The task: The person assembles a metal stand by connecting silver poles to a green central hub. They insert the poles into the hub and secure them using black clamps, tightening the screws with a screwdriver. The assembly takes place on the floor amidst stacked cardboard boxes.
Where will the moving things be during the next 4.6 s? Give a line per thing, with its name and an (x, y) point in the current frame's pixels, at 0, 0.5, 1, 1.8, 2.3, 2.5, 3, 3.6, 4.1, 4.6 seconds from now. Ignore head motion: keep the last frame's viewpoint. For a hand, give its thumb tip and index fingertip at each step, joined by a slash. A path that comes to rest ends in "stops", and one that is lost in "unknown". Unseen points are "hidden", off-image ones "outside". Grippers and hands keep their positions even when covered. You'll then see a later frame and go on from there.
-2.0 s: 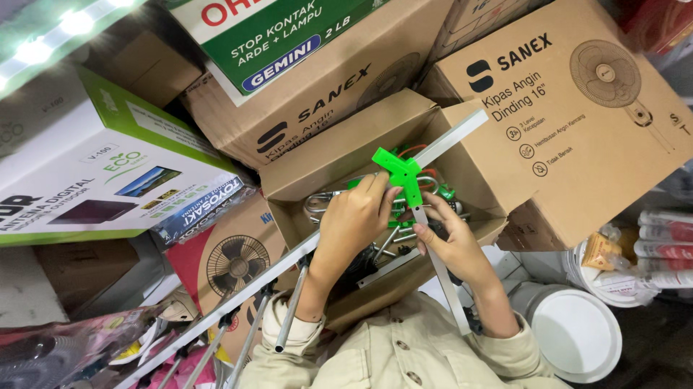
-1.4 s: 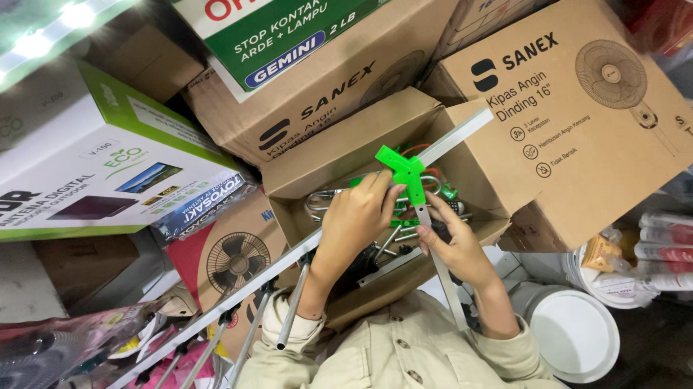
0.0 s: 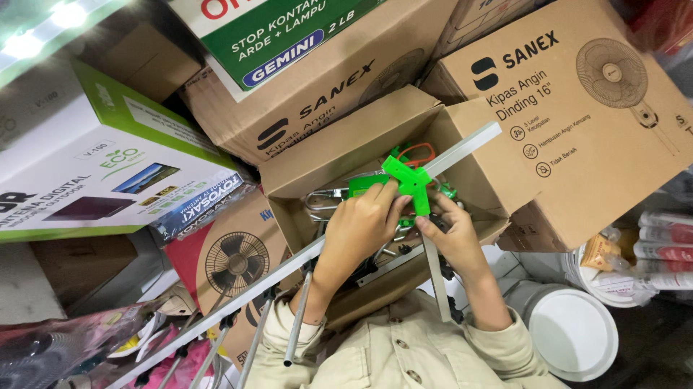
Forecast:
short silver bar with black clamps: (435, 270) (432, 261) (432, 261) (432, 257) (429, 256) stops
silver bar with black clamps and green end cap: (391, 267) (391, 267) (391, 267) (391, 267) (391, 267) (391, 267) (391, 267) (391, 267) (391, 267) (403, 237)
left hand: (405, 199)/(392, 197) (407, 200)/(393, 195) (415, 207)/(390, 190) stops
right hand: (418, 220)/(417, 192) (426, 211)/(419, 194) (427, 210)/(420, 195) (438, 206)/(425, 195) (444, 194)/(441, 169) (445, 187)/(438, 167) (454, 195)/(450, 176) (448, 202)/(434, 197) (447, 239)/(429, 223) (444, 239)/(443, 228)

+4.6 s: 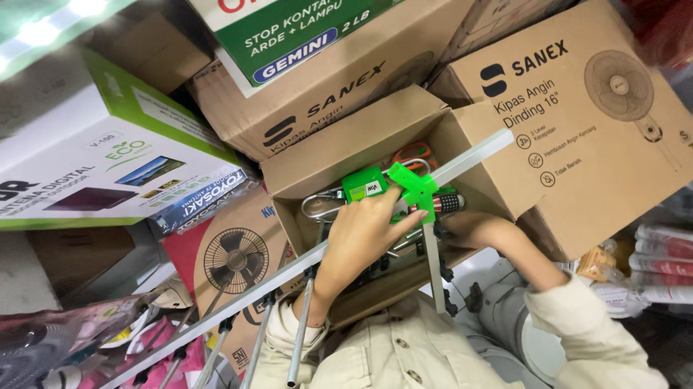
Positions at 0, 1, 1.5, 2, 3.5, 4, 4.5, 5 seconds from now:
long silver antenna boom with green hub and rods: (314, 255) (320, 261) (325, 263) (328, 264) (332, 265) (330, 261) (328, 259) (328, 250)
short silver bar with black clamps: (434, 266) (440, 269) (439, 277) (442, 278) (444, 279) (442, 280) (439, 278) (441, 273)
silver bar with black clamps and green end cap: (409, 242) (653, 172) (512, 169) (468, 127) (354, 97) (317, 116) (400, 47) (393, 154)
left hand: (424, 215)/(398, 201) (431, 219)/(404, 203) (437, 229)/(409, 209) (435, 230)/(418, 208) (440, 229)/(416, 208) (437, 229)/(415, 205) (434, 228)/(409, 204) (433, 220)/(400, 211)
right hand: (446, 244)/(445, 232) (629, 205)/(664, 198) (576, 136)/(564, 119) (479, 70)/(469, 39) (362, 107)/(341, 90) (342, 129)/(325, 119) (413, 94)/(397, 64) (407, 188)/(418, 144)

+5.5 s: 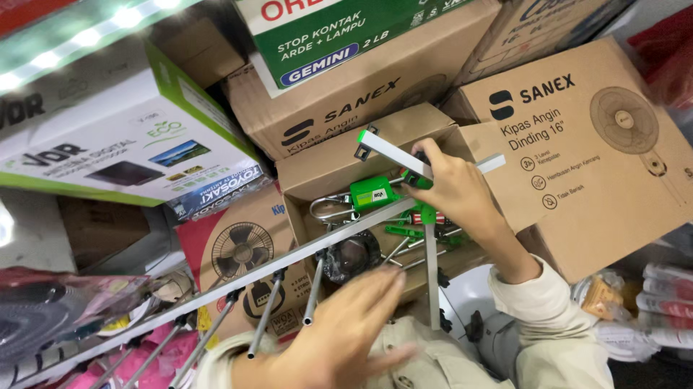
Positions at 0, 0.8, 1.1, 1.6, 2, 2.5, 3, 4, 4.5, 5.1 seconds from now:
long silver antenna boom with green hub and rods: (341, 233) (349, 231) (333, 240) (324, 234) (339, 232) (346, 230) (343, 224) (317, 225) (324, 224) (318, 227)
short silver bar with black clamps: (432, 272) (439, 275) (435, 274) (431, 264) (438, 260) (445, 260) (441, 252) (425, 232) (417, 225) (413, 224)
silver bar with black clamps and green end cap: (397, 156) (407, 155) (411, 161) (407, 161) (411, 171) (471, 126) (468, 186) (456, 165) (454, 175) (462, 168)
left hand: (402, 347)/(391, 283) (394, 194)/(400, 192) (401, 211)/(410, 180) (394, 207)/(397, 159) (396, 176)/(413, 170) (409, 182)/(423, 178) (407, 188)/(414, 184) (406, 178)/(406, 154) (410, 185)/(415, 166) (409, 185)/(409, 161)
right hand: (405, 186)/(418, 154) (415, 187)/(429, 153) (409, 185)/(428, 156) (403, 173)/(425, 151) (403, 177)/(421, 154) (435, 160)/(451, 134) (435, 227)/(453, 192) (414, 211)/(430, 173) (418, 211)/(427, 178) (428, 205)/(440, 174)

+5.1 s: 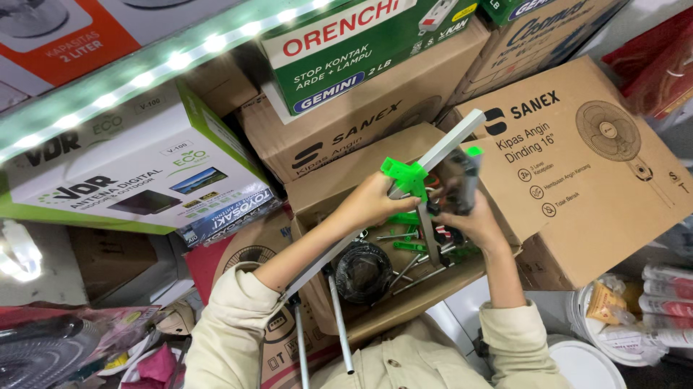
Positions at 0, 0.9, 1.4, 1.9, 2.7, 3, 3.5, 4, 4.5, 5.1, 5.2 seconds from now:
long silver antenna boom with green hub and rods: (339, 245) (347, 244) (355, 249) (362, 247) (361, 246) (362, 247) (361, 247) (363, 246) (363, 249) (367, 245) (368, 245)
silver bar with black clamps and green end cap: (467, 182) (461, 92) (474, 117) (453, 111) (394, 115) (372, 126) (348, 174) (355, 127) (350, 138) (344, 153) (341, 168)
left hand: (423, 199)/(421, 178) (401, 182)/(409, 160) (417, 194)/(423, 175) (419, 197)/(423, 177) (417, 194)/(421, 181) (417, 197)/(417, 191) (419, 197)/(417, 203) (419, 197)/(417, 193) (418, 199)/(421, 207) (390, 192)/(390, 166) (389, 190)/(396, 172)
right hand: (437, 218)/(446, 189) (424, 120)/(444, 90) (455, 133)/(470, 90) (418, 164)/(463, 88) (400, 171)/(410, 106) (395, 174)/(385, 119) (385, 198)/(366, 143) (383, 172)/(379, 153) (397, 179)/(380, 162) (395, 188)/(386, 162) (395, 190)/(390, 163)

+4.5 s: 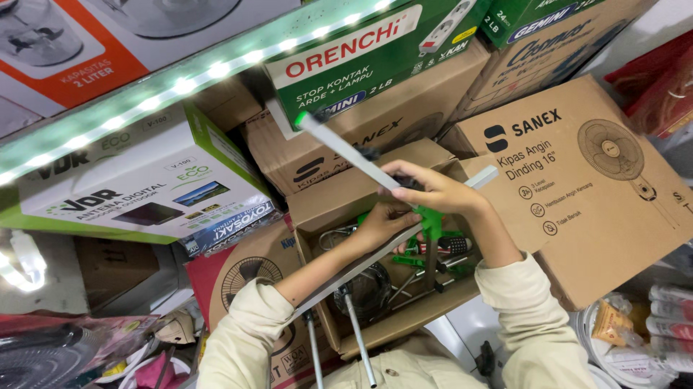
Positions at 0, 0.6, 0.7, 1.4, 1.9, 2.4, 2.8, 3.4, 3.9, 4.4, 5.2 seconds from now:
long silver antenna boom with green hub and rods: (363, 264) (367, 261) (368, 260) (372, 258) (373, 256) (373, 257) (373, 257) (375, 256) (375, 258) (375, 255) (376, 253)
silver bar with black clamps and green end cap: (352, 156) (345, 170) (342, 183) (346, 194) (355, 173) (363, 166) (364, 162) (361, 164) (359, 170) (365, 171) (366, 169)
left hand: (418, 216)/(421, 223) (390, 209)/(391, 182) (389, 206)/(396, 188) (394, 198)/(394, 201) (405, 190)/(397, 201) (415, 191)/(404, 193) (413, 189)/(404, 193) (409, 189)/(407, 194) (395, 190)/(395, 193) (402, 192)/(398, 188) (401, 190)/(400, 187)
right hand: (396, 196)/(380, 179) (395, 205)/(386, 180) (395, 207)/(390, 181) (423, 215)/(431, 201) (424, 216)/(433, 205) (423, 218)/(431, 205) (423, 218)/(431, 207) (424, 217)/(431, 207) (424, 218)/(433, 209) (425, 216)/(431, 206) (420, 214)/(426, 198)

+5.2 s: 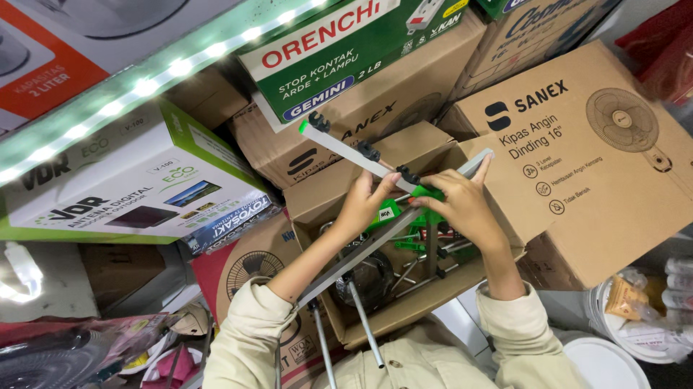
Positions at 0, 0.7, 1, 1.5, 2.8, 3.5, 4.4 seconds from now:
left hand: (394, 178)/(394, 174) (392, 175)/(392, 173) (398, 177)/(396, 175) (404, 182)/(399, 178) (400, 184)/(398, 175) (396, 184)/(394, 176) (414, 195)/(411, 188)

